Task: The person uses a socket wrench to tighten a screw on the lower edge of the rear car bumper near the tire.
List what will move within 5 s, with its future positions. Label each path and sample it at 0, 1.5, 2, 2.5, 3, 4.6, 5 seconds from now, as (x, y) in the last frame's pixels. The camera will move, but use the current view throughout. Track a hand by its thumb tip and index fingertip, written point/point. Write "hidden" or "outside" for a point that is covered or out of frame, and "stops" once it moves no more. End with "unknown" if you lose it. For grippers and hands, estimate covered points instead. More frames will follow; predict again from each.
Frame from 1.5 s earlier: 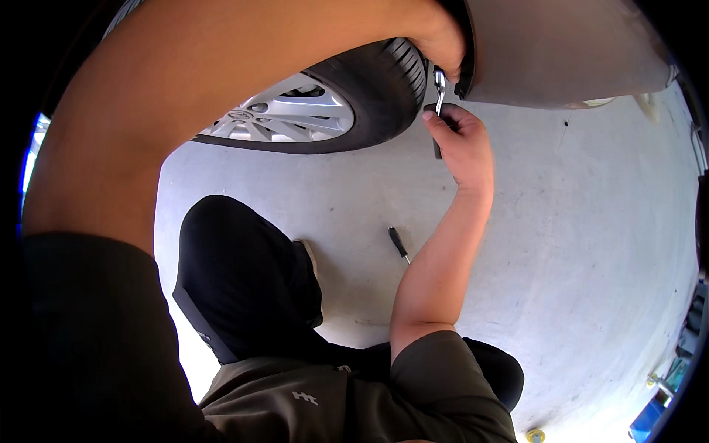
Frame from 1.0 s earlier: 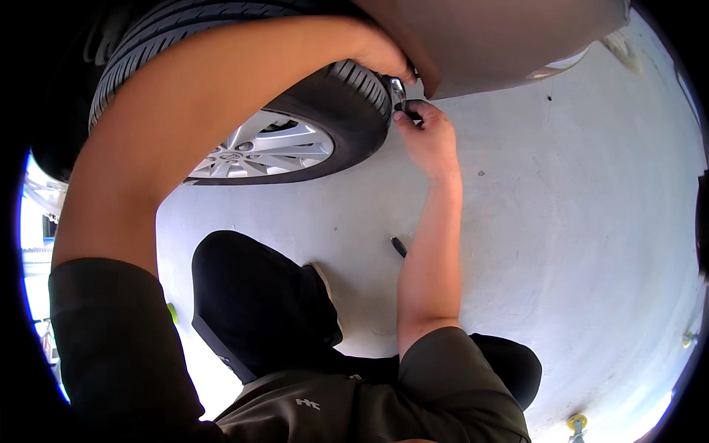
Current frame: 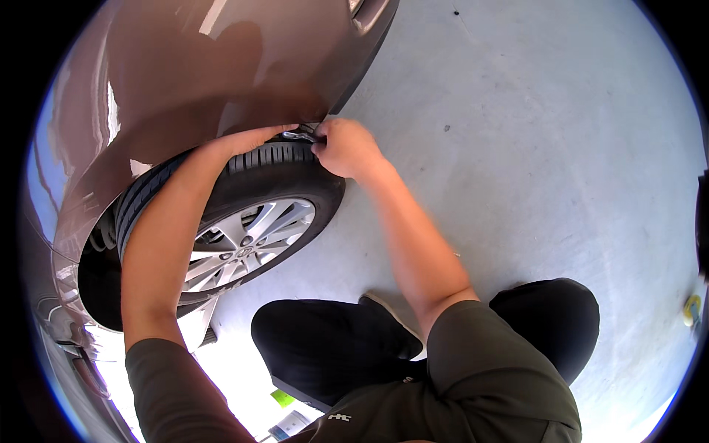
ratchet socket wrench with dark green handle: (309, 136) (307, 147) (310, 145) (311, 152) (312, 141) stops
left hand: (292, 126)/(293, 128) (294, 127)/(287, 113) (292, 124)/(287, 110) (299, 126)/(291, 105) (302, 131)/(293, 104) (304, 129)/(297, 96) (300, 124)/(298, 103)

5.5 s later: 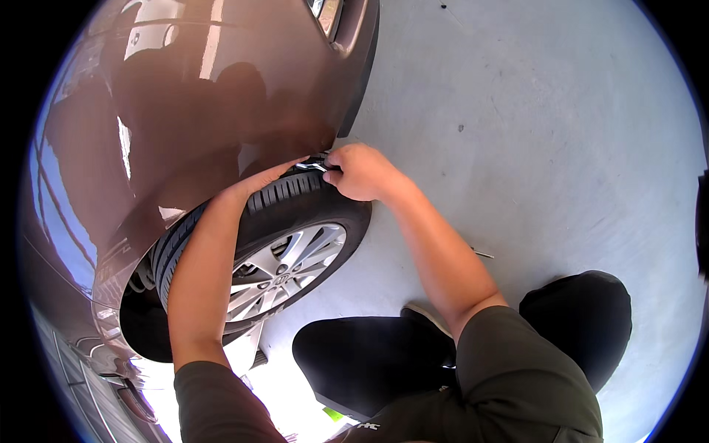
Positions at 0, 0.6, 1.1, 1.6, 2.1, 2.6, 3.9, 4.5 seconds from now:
ratchet socket wrench with dark green handle: (322, 167) (329, 165) (332, 168) (335, 176) (332, 172) (328, 170) stops
left hand: (294, 160)/(307, 158) (308, 151)/(303, 135) (307, 141)/(303, 131) (312, 153)/(309, 144) (314, 152)/(312, 138) (315, 151)/(315, 135) (316, 157)/(307, 132) (315, 155)/(308, 132)
right hand: (332, 176)/(333, 173) (329, 177)/(338, 172) (336, 174)/(347, 170) (339, 181)/(347, 178) (337, 182)/(343, 178) (335, 177)/(337, 172) (334, 176)/(348, 173) (336, 170)/(341, 165)

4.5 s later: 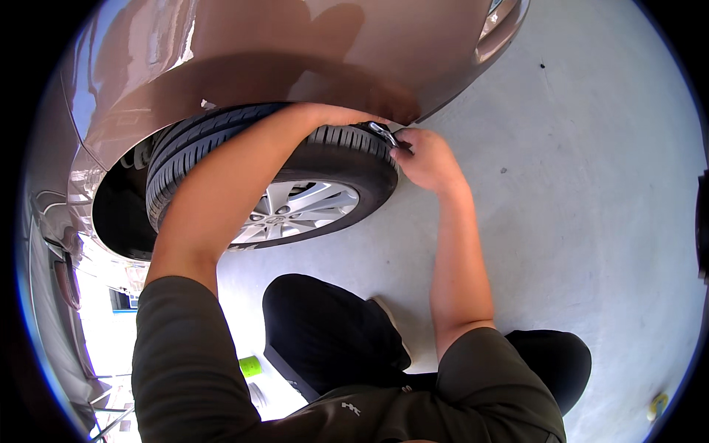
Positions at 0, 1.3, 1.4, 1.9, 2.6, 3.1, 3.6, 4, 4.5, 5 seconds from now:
ratchet socket wrench with dark green handle: (393, 141) (392, 139) (392, 140) (390, 140) (380, 152) (384, 148) (388, 144) (379, 152) (389, 144) (389, 144)
right hand: (396, 146)/(402, 145) (391, 147)/(396, 145) (390, 151)/(399, 150) (390, 147)/(397, 149) (377, 159)/(388, 167) (384, 154)/(389, 158) (391, 155)/(391, 154) (379, 159)/(385, 163) (390, 152)/(393, 150) (390, 155)/(390, 151)

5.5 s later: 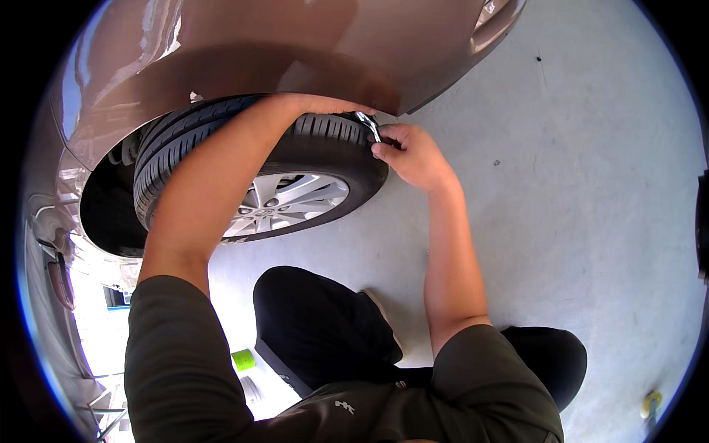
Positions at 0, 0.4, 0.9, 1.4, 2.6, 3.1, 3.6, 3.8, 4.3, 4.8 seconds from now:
ratchet socket wrench with dark green handle: (378, 136) (375, 142) (377, 138) (376, 141) (380, 138) (397, 188) (380, 240) (362, 240) (351, 276) (377, 287)
left hand: (368, 111)/(372, 85) (369, 114)/(374, 87) (367, 104)/(373, 78) (373, 107)/(375, 76) (368, 114)/(366, 97) (355, 210)/(353, 200) (350, 243)/(352, 232) (306, 218)/(308, 210) (197, 111)/(220, 88) (148, 119)/(174, 101)
right hand: (376, 146)/(376, 145) (375, 148)/(378, 153) (378, 148)/(376, 146) (373, 148)/(372, 149) (377, 145)/(378, 146) (388, 169)/(385, 181) (392, 213)/(363, 199) (367, 210)/(349, 193) (339, 257)/(347, 245) (368, 274)/(372, 266)

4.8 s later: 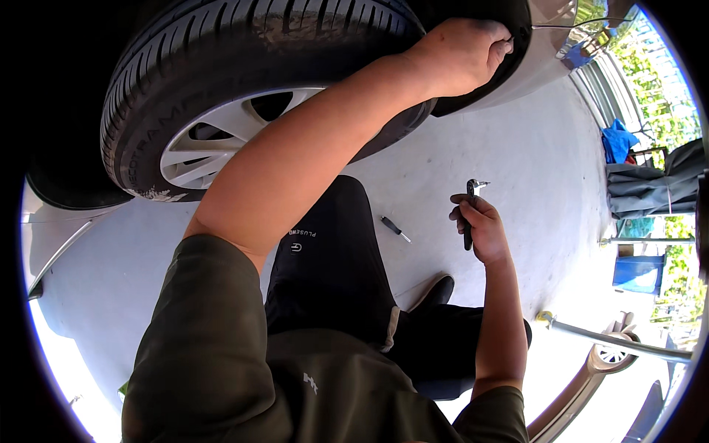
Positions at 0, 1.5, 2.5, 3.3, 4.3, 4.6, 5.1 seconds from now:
ratchet socket wrench with dark green handle: (470, 210) (465, 204) (460, 206) (454, 219) (492, 108) (504, 102) (508, 101)
left hand: (511, 52)/(501, 55) (521, 42)/(509, 35) (521, 40)/(506, 30) (520, 39)/(511, 33) (492, 36)/(483, 42) (493, 30)/(485, 37) (498, 35)/(486, 46)
right hand: (465, 203)/(453, 202) (457, 209)/(448, 210) (454, 211)/(447, 213) (455, 218)/(441, 206) (490, 92)/(476, 91) (502, 83)/(491, 93) (508, 80)/(492, 85)

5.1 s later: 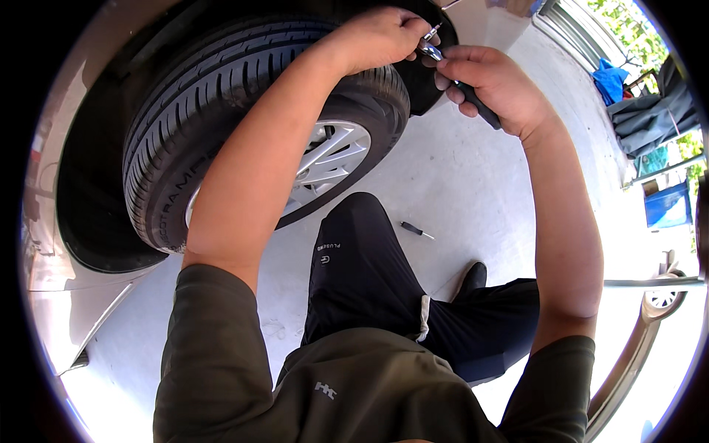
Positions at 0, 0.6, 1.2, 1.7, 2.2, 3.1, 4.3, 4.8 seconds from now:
ratchet socket wrench with dark green handle: (456, 82) (437, 82) (431, 76) (428, 76) (437, 76) (436, 83) (445, 81) (433, 83)
left hand: (425, 27)/(423, 40) (436, 38)/(423, 33) (424, 32)/(423, 44) (424, 38)/(416, 36) (429, 39)/(423, 39) (435, 36)/(420, 29) (424, 29)/(424, 40) (432, 33)/(425, 31)
right hand: (443, 64)/(435, 74) (435, 88)/(424, 85) (431, 91)/(425, 91) (430, 92)/(423, 90) (435, 87)/(428, 87) (442, 98)/(439, 96) (459, 97)/(446, 83) (451, 116)/(436, 90)

